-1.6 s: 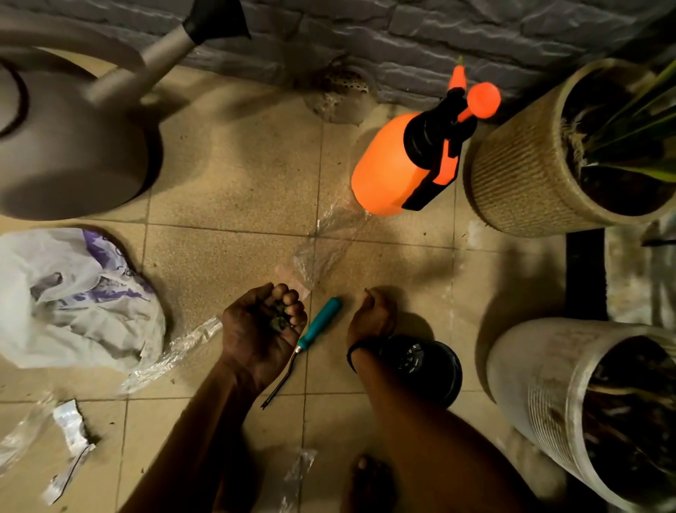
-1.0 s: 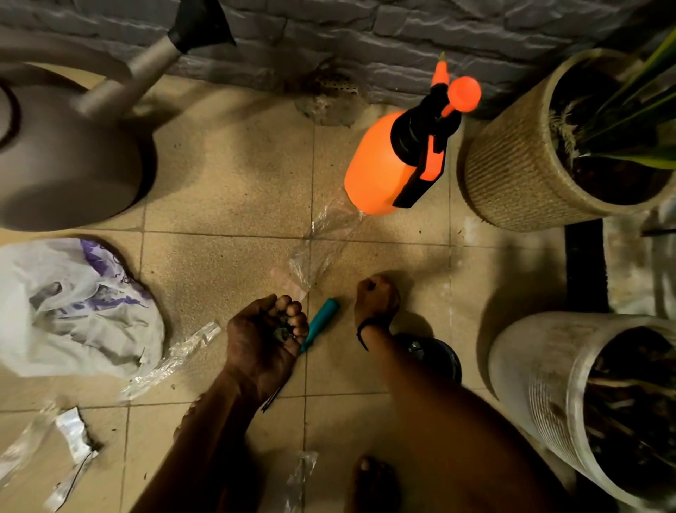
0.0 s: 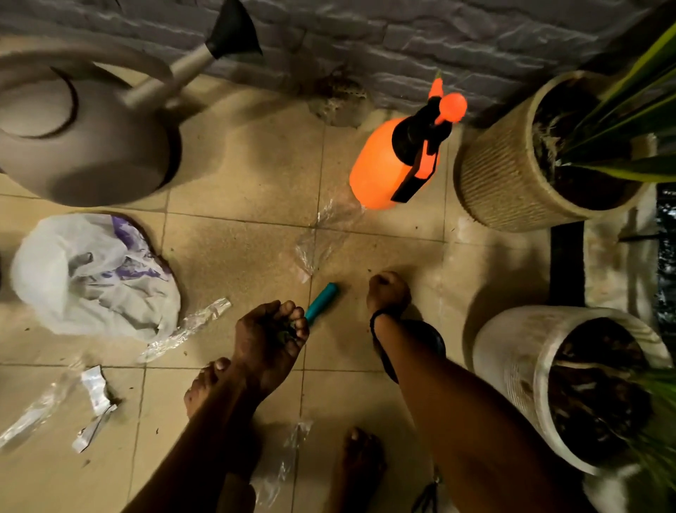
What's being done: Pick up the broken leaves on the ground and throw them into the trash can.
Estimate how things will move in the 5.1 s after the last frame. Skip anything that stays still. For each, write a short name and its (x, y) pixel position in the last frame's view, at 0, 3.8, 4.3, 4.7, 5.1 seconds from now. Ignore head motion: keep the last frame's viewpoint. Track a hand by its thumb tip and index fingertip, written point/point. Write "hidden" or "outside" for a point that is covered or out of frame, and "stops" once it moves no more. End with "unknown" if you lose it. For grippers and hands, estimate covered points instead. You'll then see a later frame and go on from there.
handful of broken leaves: (283, 334) outside outside outside outside
left hand: (283, 306)/(295, 306) outside outside outside outside
right hand: (377, 279)/(370, 280) (96, 463)/(87, 455) outside outside (157, 436)/(156, 428)

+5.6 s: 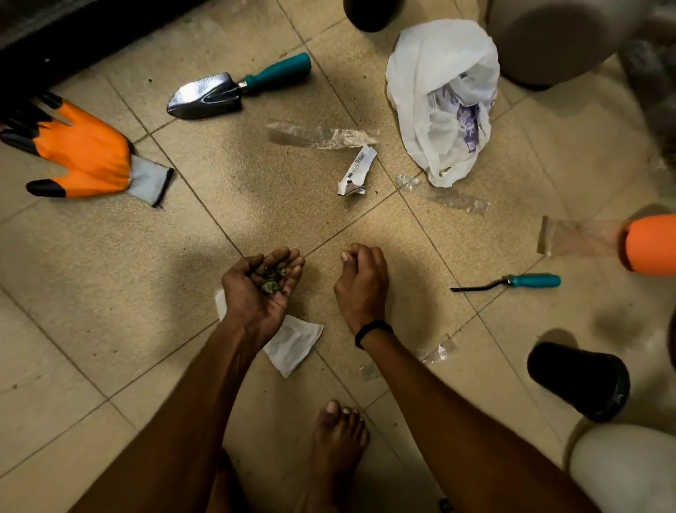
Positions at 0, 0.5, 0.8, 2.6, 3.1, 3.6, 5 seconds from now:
handful of broken leaves: (271, 281) (281, 302) (254, 320) hidden hidden hidden hidden
left hand: (267, 260)/(293, 253) (278, 278)/(302, 274) (249, 297)/(273, 289) unknown
right hand: (349, 259)/(347, 256) (354, 318)/(358, 306) (351, 334)/(351, 330) unknown

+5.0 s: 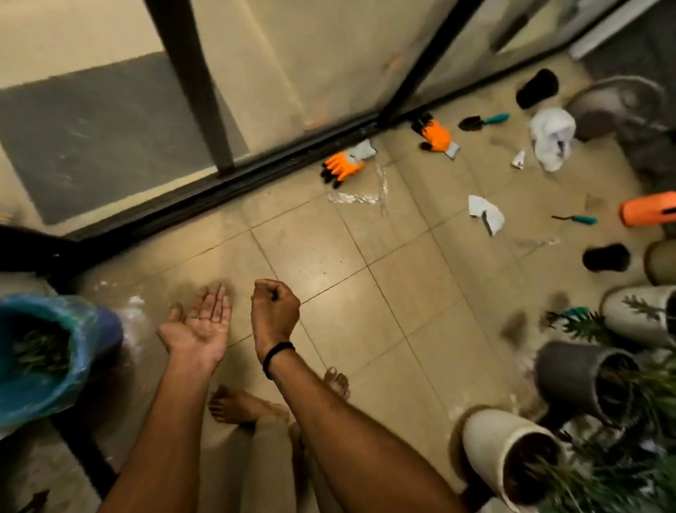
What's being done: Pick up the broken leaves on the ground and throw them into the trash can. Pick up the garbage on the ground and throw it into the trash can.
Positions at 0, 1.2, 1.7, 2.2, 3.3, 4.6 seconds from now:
white plastic bag with purple print: (552, 136) (552, 136) (552, 136) (552, 136) (552, 136) (543, 162)
small white paper wrapper: (519, 160) (519, 160) (519, 160) (519, 160) (523, 155) (539, 148)
crinkled clear plastic wrapper: hidden hidden (555, 173) (555, 173) (555, 173) (543, 194)
left hand: (183, 308)/(207, 291) (463, 281)/(466, 294) (496, 238)/(491, 246) (559, 212)/(540, 211) (531, 169)/(528, 153) (544, 146)/(542, 135)
right hand: (258, 287)/(252, 286) (508, 320)/(506, 316) (541, 270)/(537, 266) (568, 248)/(559, 253) (536, 236)/(535, 243) (547, 193)/(540, 195)

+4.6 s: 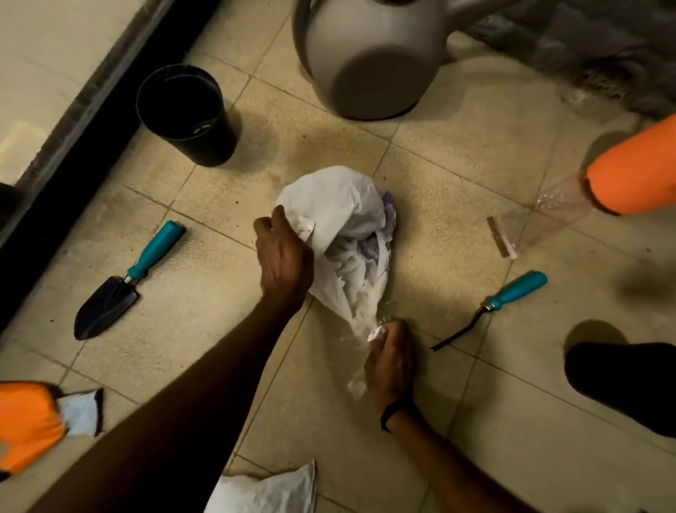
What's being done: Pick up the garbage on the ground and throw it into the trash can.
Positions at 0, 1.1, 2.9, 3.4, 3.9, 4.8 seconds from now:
white plastic bag with purple print: (340, 241) (340, 318) outside outside outside outside
crumpled white tissue: (266, 493) (266, 493) outside outside outside outside
crinkled clear plastic wrapper: (370, 344) (418, 302) hidden hidden hidden hidden
wide clear plastic sleeve: (539, 216) (483, 258) hidden hidden hidden hidden
left hand: (296, 233)/(278, 210) (329, 308)/(311, 301) outside outside outside outside
right hand: (376, 335)/(376, 328) (445, 272)/(447, 265) outside unknown

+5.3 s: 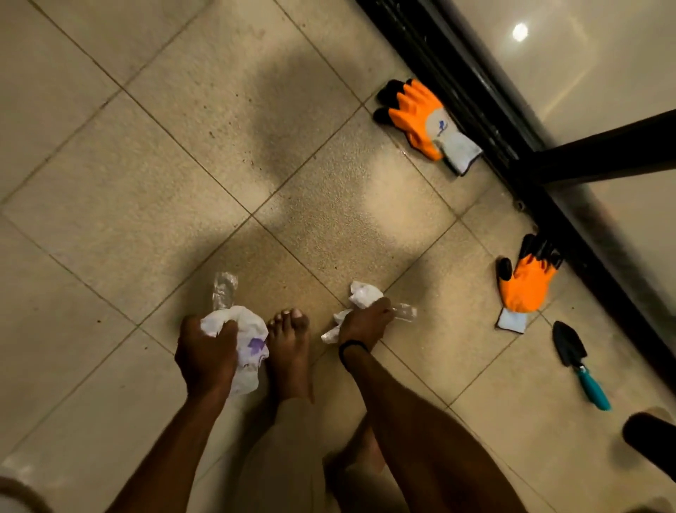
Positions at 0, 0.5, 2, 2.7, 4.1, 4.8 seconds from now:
white plastic bag with purple print: (243, 344) (82, 310) outside outside hidden hidden
crumpled white tissue: (363, 296) (153, 144) outside outside hidden hidden
clear plastic strip: (224, 290) outside hidden hidden hidden hidden
left hand: (232, 320)/(210, 323) (75, 276)/(52, 290) outside outside unknown
right hand: (513, 255)/(547, 239) (161, 164)/(166, 152) outside outside unknown

